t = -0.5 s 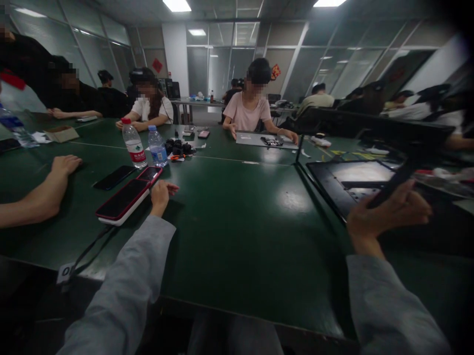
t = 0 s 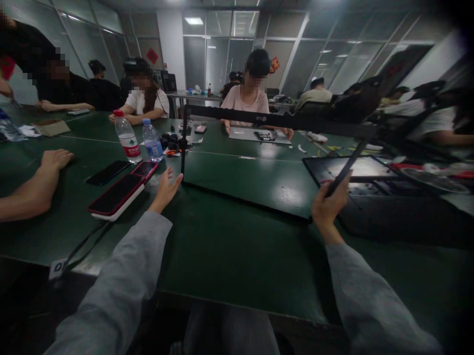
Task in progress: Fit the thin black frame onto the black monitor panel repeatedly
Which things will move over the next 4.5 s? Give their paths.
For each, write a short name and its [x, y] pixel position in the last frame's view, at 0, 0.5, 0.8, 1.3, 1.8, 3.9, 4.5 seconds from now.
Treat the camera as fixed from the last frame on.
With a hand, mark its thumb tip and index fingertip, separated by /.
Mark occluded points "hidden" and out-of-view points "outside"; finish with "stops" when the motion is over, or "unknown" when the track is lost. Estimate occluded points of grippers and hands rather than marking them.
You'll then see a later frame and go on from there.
thin black bezel frame: [263, 158] [230, 177] [229, 181] [227, 185] [229, 185] [228, 140] [239, 168]
black monitor panel: [385, 192] [385, 192] [385, 192] [385, 192] [385, 192] [292, 176] [229, 177]
left hand: [178, 174]/[170, 167] [176, 181]/[173, 177] [173, 185]/[172, 185] [174, 186]/[171, 182] [196, 204]/[194, 189] [187, 178]/[181, 179] [192, 187]/[186, 184]

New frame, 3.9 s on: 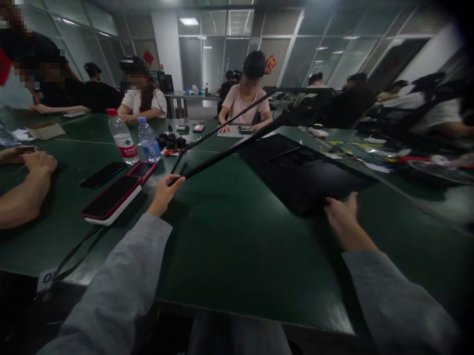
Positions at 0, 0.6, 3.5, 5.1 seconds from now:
thin black bezel frame: [230, 133] [242, 163] [248, 184] hidden
black monitor panel: [300, 170] [232, 174] [247, 186] hidden
left hand: [187, 175]/[181, 177] [192, 185]/[186, 182] [170, 174]/[170, 192] [171, 176]/[172, 193]
right hand: [322, 193]/[339, 177] [312, 170]/[301, 169] [307, 188]/[307, 178] unknown

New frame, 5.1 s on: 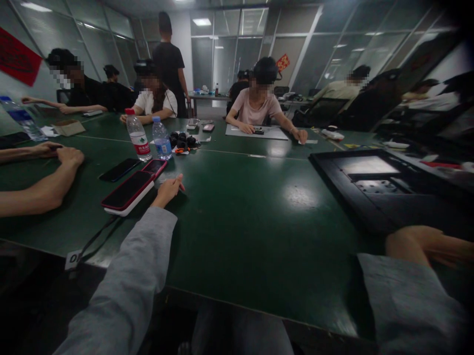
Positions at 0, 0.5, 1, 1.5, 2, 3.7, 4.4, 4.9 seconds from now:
thin black bezel frame: hidden hidden [293, 148] [241, 167] [234, 179] [242, 178] [252, 158] [232, 125]
black monitor panel: hidden [393, 185] [393, 185] [393, 185] [393, 185] [393, 185] [393, 185] [333, 177]
left hand: [182, 173]/[182, 190] [182, 173]/[182, 190] [191, 173]/[182, 165] [178, 174]/[176, 171] [179, 182]/[177, 180] [206, 194]/[198, 192] [203, 182]/[196, 183] [193, 170]/[188, 174]

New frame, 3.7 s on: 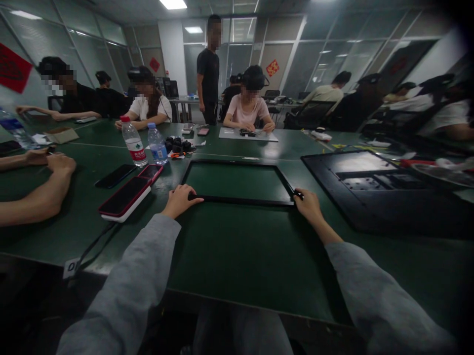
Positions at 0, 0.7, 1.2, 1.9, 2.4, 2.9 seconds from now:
thin black bezel frame: [236, 181] [244, 162] [224, 132] [235, 137] [244, 169] [237, 171]
black monitor panel: [376, 186] [376, 186] [320, 179] [270, 173] [237, 176] [237, 176]
left hand: [201, 199]/[194, 197] [198, 187]/[191, 188] [188, 175]/[184, 180] [190, 178]/[184, 179] [197, 190]/[191, 187] [199, 203]/[190, 200]
right hand: [294, 195]/[290, 190] [403, 187]/[444, 179] unknown

